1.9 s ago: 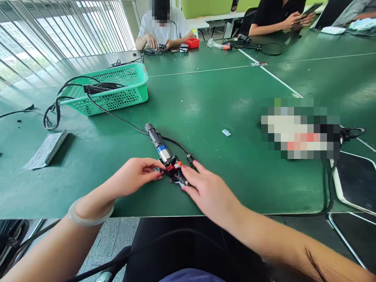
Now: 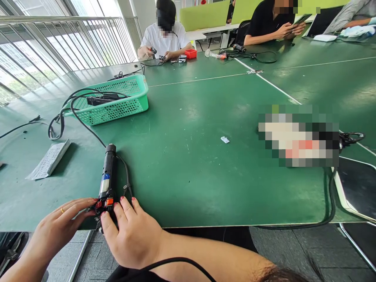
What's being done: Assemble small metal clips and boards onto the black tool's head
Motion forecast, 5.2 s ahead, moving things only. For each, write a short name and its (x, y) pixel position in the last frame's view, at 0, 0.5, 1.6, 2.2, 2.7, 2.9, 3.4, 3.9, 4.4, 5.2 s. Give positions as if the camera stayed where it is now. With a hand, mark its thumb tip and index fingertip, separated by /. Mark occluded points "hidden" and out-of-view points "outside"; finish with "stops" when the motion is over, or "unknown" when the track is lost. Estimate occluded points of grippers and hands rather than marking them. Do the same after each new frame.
black electric screwdriver: (106, 181) (106, 181) (112, 179) (153, 161) (171, 150) stops
small grey-blue switch board: hidden (94, 207) (95, 211) (169, 189) (205, 183) (187, 188) (197, 188) (183, 167) (190, 165) (192, 165)
left hand: (91, 210)/(96, 204) (91, 209)/(96, 203) (101, 209)/(100, 206) (170, 191)/(173, 187) (205, 185)/(209, 182) (188, 190)/(192, 189) (199, 190)/(201, 188) (187, 166)/(188, 164) (188, 165)/(190, 162) (190, 161)/(194, 159)
right hand: (106, 233)/(105, 212) (106, 233)/(104, 213) (125, 218)/(122, 207) (193, 169)/(182, 170) (212, 147)/(202, 148) (212, 145)/(202, 146) (212, 147)/(203, 147) (206, 149)/(201, 147) (199, 158)/(189, 158) (195, 157)/(191, 161)

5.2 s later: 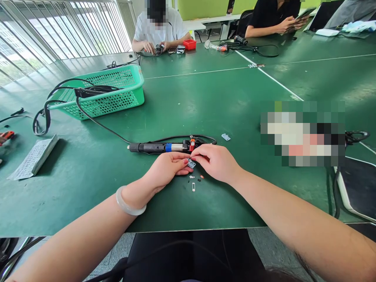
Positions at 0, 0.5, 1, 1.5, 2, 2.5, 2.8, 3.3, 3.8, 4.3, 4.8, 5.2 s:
small copper contact: (201, 177) (201, 177) (201, 177) (201, 177) (201, 177) (201, 177) (201, 177) (201, 177) (201, 177) (201, 177) (201, 176) (195, 165)
right hand: (195, 156)/(190, 160) (196, 157)/(192, 161) (197, 157)/(192, 159) (198, 156)/(193, 160) (197, 159)/(195, 167) (193, 156)/(197, 163) (189, 158)/(196, 163) (189, 157)/(195, 164) (192, 159)/(195, 169) (200, 167)/(203, 170) (200, 175)/(200, 176) (198, 165)/(198, 169)

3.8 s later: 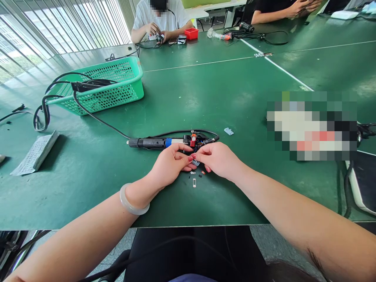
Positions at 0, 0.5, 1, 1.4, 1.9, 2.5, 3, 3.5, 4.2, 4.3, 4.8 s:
small copper contact: (203, 172) (203, 172) (202, 171) (196, 161) (199, 155) (196, 158) (194, 157) (194, 156) hidden hidden hidden
right hand: (192, 155)/(196, 165) (201, 163)/(204, 166) (201, 171)/(201, 172) (199, 160)/(198, 164) (203, 157)/(205, 159) (199, 160)/(200, 164) (199, 157)/(198, 162) (198, 155)/(197, 160) (193, 157)/(196, 167) stops

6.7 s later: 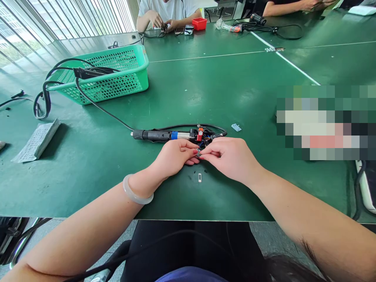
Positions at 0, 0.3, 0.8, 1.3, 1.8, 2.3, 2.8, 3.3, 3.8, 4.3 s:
rectangular slotted metal clip: (200, 178) (200, 178) (200, 178) (200, 178) (200, 178) (200, 178) (200, 178) (200, 178) (200, 167) (201, 157)
tiny black plastic piece: (206, 171) (206, 171) (205, 172) (202, 157) hidden hidden hidden hidden hidden hidden
left hand: (198, 151)/(201, 151) (198, 150)/(201, 151) (198, 151)/(200, 151) (199, 150)/(200, 151) (199, 151)/(200, 153) (198, 149)/(198, 151) (199, 153)/(199, 154) (201, 167)/(200, 157) (204, 180)/(203, 181) (197, 161)/(202, 159)
right hand: (205, 153)/(203, 157) (205, 155)/(201, 155) (208, 170)/(205, 175) (207, 157)/(201, 161) (203, 158)/(200, 163) (203, 156)/(203, 156) (206, 159)/(205, 157) (210, 160)/(211, 159) stops

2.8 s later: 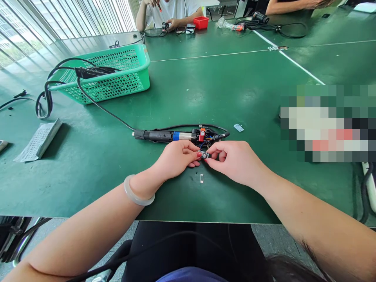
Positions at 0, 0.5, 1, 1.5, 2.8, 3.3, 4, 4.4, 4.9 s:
rectangular slotted metal clip: (201, 179) (201, 179) (202, 168) (203, 158) (205, 157) (205, 156) hidden hidden hidden
left hand: (201, 154)/(200, 154) (203, 168)/(202, 158) (206, 181)/(205, 181) (199, 162)/(204, 159) (202, 155)/(205, 154) (202, 156)/(204, 154) (200, 152)/(201, 148) (204, 159)/(200, 152) (205, 158)/(200, 152)

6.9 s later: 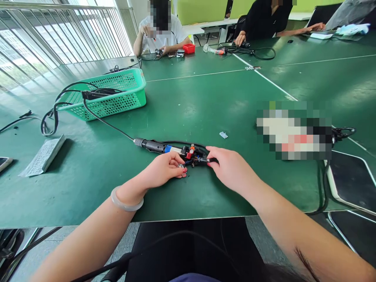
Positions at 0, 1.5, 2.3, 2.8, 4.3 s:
black electric screwdriver: (170, 150) (108, 174) stops
small grey-blue switch board: (182, 166) (99, 198) (98, 205) (96, 204) (93, 202)
left hand: (188, 170)/(183, 165) (92, 204)/(98, 194) (83, 208)/(95, 194) (84, 203)/(90, 197) (91, 204)/(97, 197)
right hand: (211, 162)/(207, 164) (113, 224)/(114, 215) stops

